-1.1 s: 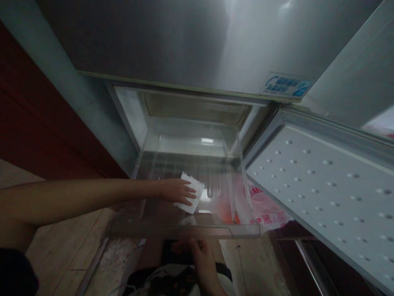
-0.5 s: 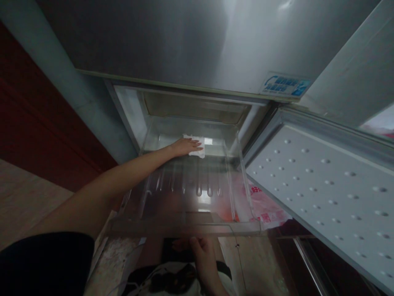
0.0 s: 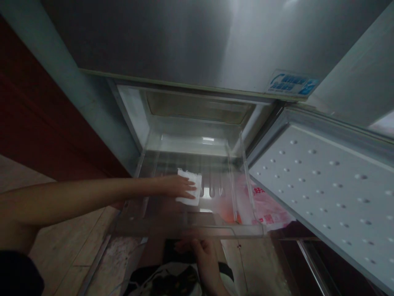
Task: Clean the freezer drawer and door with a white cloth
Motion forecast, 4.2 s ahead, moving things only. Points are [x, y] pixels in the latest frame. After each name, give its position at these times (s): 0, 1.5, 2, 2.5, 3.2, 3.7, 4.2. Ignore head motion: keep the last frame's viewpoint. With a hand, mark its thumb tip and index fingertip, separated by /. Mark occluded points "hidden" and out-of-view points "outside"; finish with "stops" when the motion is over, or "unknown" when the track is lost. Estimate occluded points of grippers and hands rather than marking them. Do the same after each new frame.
white cloth: [189, 187] [158, 181] [148, 180] [146, 196] [158, 140] [150, 168] [147, 172]
left hand: [183, 193]/[194, 200] [147, 194]/[163, 196] [136, 194]/[161, 188] [142, 209]/[145, 216] [156, 150]/[154, 154] [144, 180]/[144, 184] [140, 184]/[141, 189]

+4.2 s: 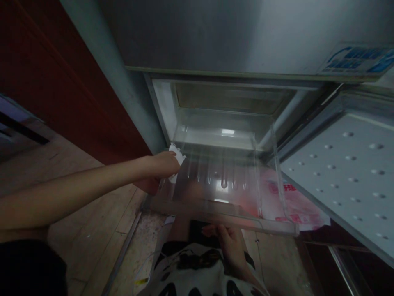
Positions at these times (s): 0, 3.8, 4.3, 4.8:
white cloth: [175, 161] [171, 168] [180, 145] [187, 126]
left hand: [170, 172]/[171, 176] [166, 180]/[169, 183] unknown

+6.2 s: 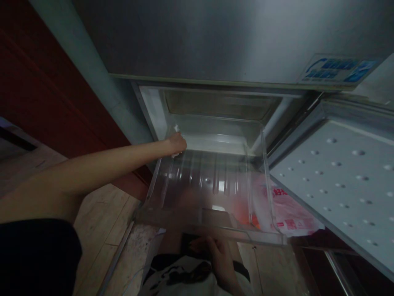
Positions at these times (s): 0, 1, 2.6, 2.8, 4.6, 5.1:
white cloth: [176, 139] [161, 184] hidden [168, 154] hidden hidden
left hand: [180, 147]/[179, 150] [155, 196]/[152, 201] unknown

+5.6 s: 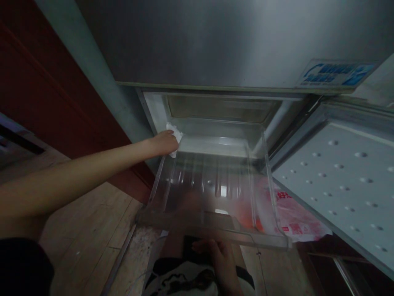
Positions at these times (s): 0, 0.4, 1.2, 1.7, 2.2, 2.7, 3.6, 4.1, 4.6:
white cloth: [174, 138] [172, 144] [169, 168] [180, 135] [167, 184] [173, 158] [170, 180] [175, 149] [175, 147]
left hand: [171, 146]/[171, 151] [169, 152]/[167, 157] [166, 178]/[163, 182] [180, 142]/[177, 144] [162, 196]/[161, 199] [171, 167]/[169, 171] [166, 189]/[163, 193] [173, 160]/[171, 163] [174, 156]/[172, 159]

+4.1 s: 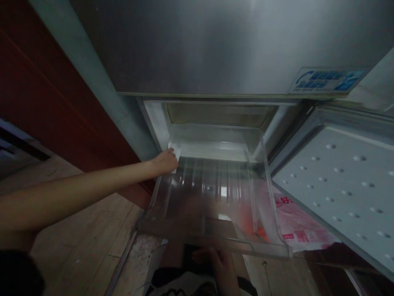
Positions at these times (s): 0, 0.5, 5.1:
white cloth: [174, 155] [174, 153] [164, 185]
left hand: [173, 166]/[171, 168] [174, 161]/[172, 164] [160, 191]/[158, 196]

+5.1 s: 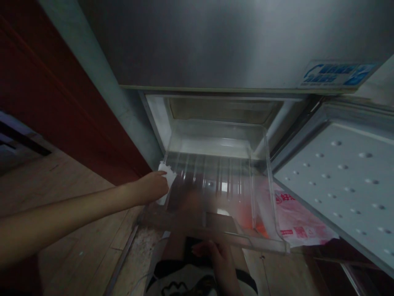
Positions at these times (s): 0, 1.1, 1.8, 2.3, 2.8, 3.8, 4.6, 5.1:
white cloth: [166, 180] [169, 188] [182, 137] [172, 181] [198, 172] [203, 197] stops
left hand: [163, 186]/[161, 190] [166, 201]/[164, 206] [186, 149]/[184, 146] [172, 190]/[171, 193] [197, 177]/[207, 176] [200, 276]/[213, 291] [204, 236]/[213, 249] [203, 235]/[214, 242]
right hand: [208, 237]/[197, 243] [210, 237]/[198, 244] [207, 237]/[197, 246] [212, 237]/[201, 243] [210, 236]/[197, 247] [211, 237]/[199, 250] [214, 237]/[208, 252] [240, 281]/[228, 267]

